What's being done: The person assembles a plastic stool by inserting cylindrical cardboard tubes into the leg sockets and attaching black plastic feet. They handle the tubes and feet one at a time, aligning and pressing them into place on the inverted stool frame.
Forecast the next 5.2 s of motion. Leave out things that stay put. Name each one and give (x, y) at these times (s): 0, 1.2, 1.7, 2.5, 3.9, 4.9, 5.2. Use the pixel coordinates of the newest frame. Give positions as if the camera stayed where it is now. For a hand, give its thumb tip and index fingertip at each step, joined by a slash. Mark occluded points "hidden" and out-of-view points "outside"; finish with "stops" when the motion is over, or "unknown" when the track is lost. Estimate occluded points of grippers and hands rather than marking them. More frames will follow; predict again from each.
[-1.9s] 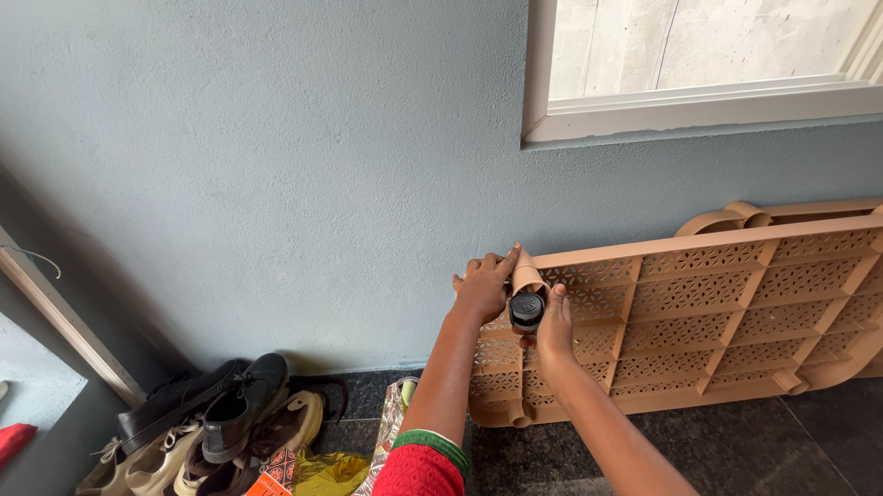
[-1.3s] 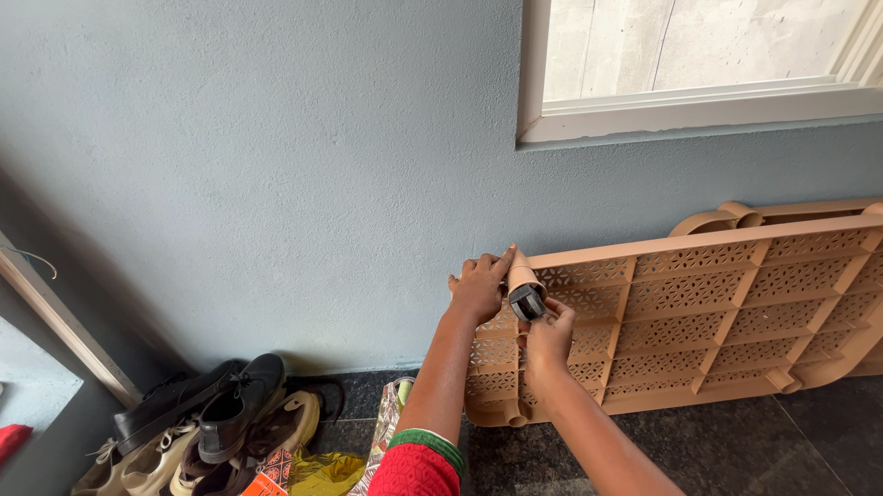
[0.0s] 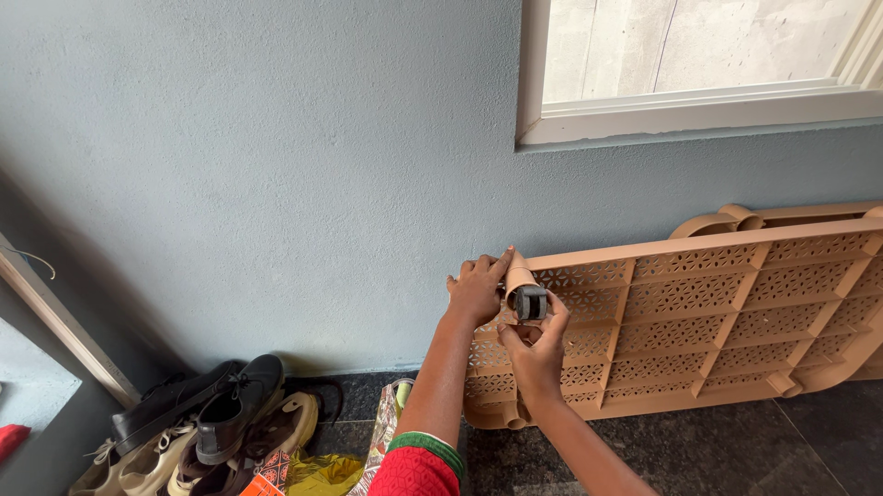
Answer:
tan perforated plastic panel: (673, 327) (673, 325) (673, 325) (672, 326) (682, 329) (688, 334) (687, 348)
black caster wheel: (531, 303) (524, 290) (516, 293) (520, 291) (487, 314) (491, 335) (485, 345)
left hand: (498, 290)/(513, 251) (502, 298)/(513, 250) (499, 294)/(514, 249) (498, 306)/(511, 251) (590, 285)/(569, 243) (613, 269)/(617, 264) (612, 279)/(613, 275)
right hand: (504, 324)/(540, 294) (502, 284)/(537, 292) (502, 293)/(535, 285) (504, 285)/(533, 290) (675, 265)/(656, 239) (773, 270)/(755, 248) (813, 276)/(800, 258)

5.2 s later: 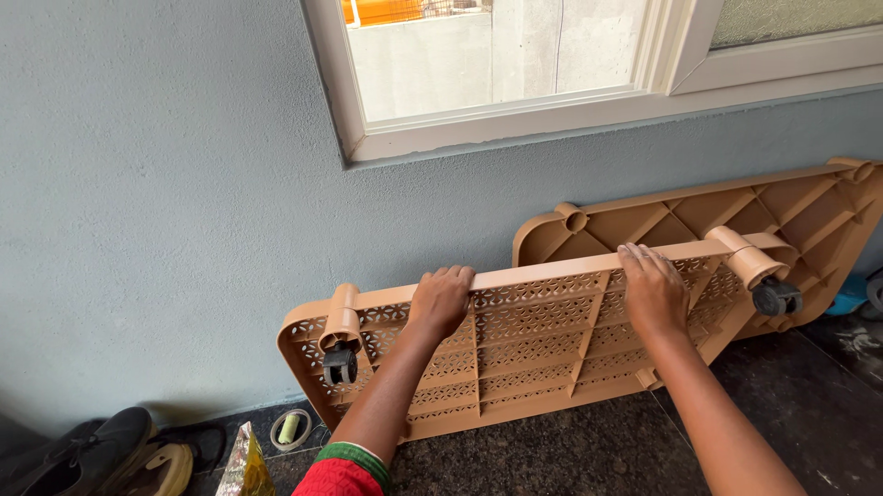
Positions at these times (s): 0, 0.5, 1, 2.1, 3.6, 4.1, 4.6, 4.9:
tan perforated plastic panel: (534, 344) (525, 357) (545, 382) (484, 350) (436, 318) (553, 262) (549, 244) (547, 251)
black caster wheel: (339, 364) (316, 364) (288, 314) (144, 405) (52, 418) hidden hidden hidden
left hand: (462, 284)/(466, 280) (507, 297)/(499, 267) (568, 272)/(573, 260) (449, 247)/(452, 225) (501, 61)/(508, 48) outside outside outside
right hand: (635, 265)/(625, 249) (623, 269)/(617, 257) (603, 270)/(598, 253) (706, 195)/(711, 170) (615, 145)/(618, 121) outside outside outside

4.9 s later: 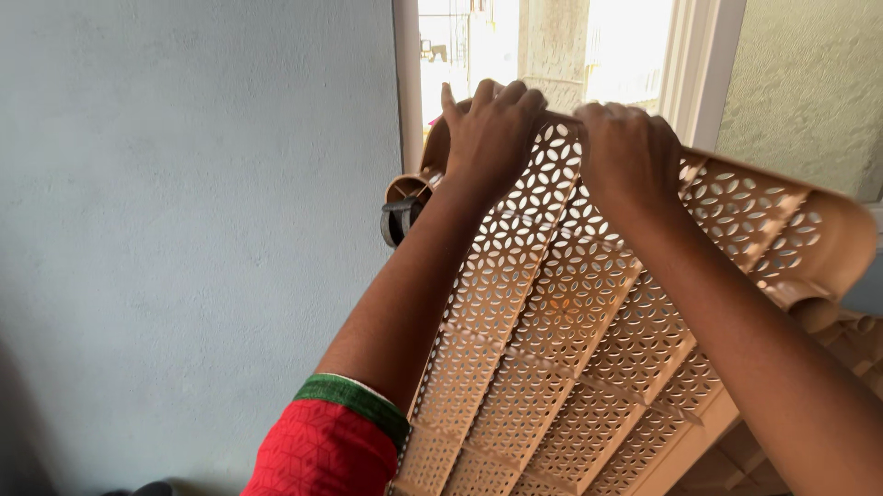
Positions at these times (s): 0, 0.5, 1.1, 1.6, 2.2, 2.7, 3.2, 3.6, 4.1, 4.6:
tan perforated plastic panel: (566, 344) (566, 343) (572, 344) (560, 336) (522, 340) (468, 352) (451, 356) (447, 353) (440, 352) (504, 333)
left hand: (535, 118)/(534, 110) (571, 147)/(555, 115) (656, 147)/(651, 124) (668, 157)/(654, 135) (670, 173)/(673, 161) (602, 202)/(612, 191) (616, 217)/(603, 221) (603, 270)/(584, 249) (591, 282)/(587, 285) (588, 207)/(577, 215)
right hand: (590, 125)/(585, 124) (650, 156)/(640, 138) (712, 161)/(700, 146) (775, 183)/(766, 163) (708, 207)/(715, 205) (614, 234)/(614, 216) (605, 264)/(611, 241) (578, 301)/(592, 295) (560, 343)/(569, 340) (601, 282)/(611, 271)

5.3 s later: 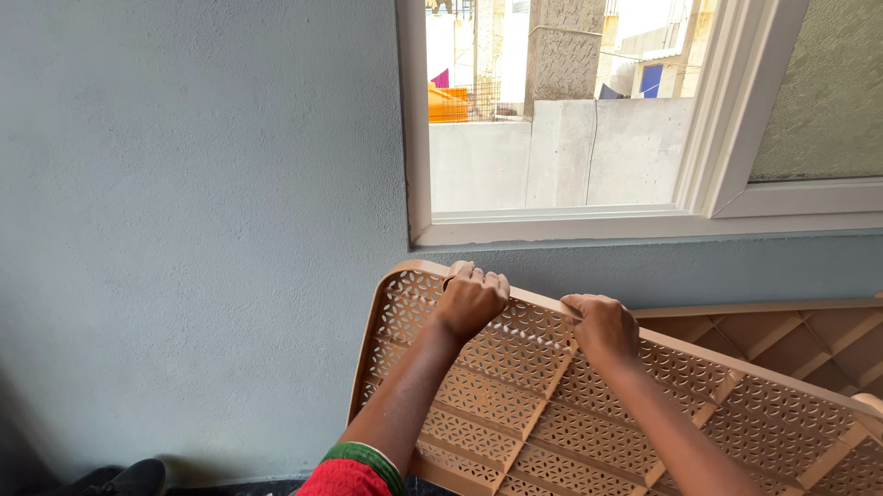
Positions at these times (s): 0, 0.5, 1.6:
tan perforated plastic panel: (593, 420) (574, 421) (542, 414)
left hand: (490, 288)/(497, 276) (451, 313)/(455, 298) (408, 327)/(413, 316)
right hand: (570, 312)/(562, 301) (527, 323)/(515, 313) (483, 326)/(473, 323)

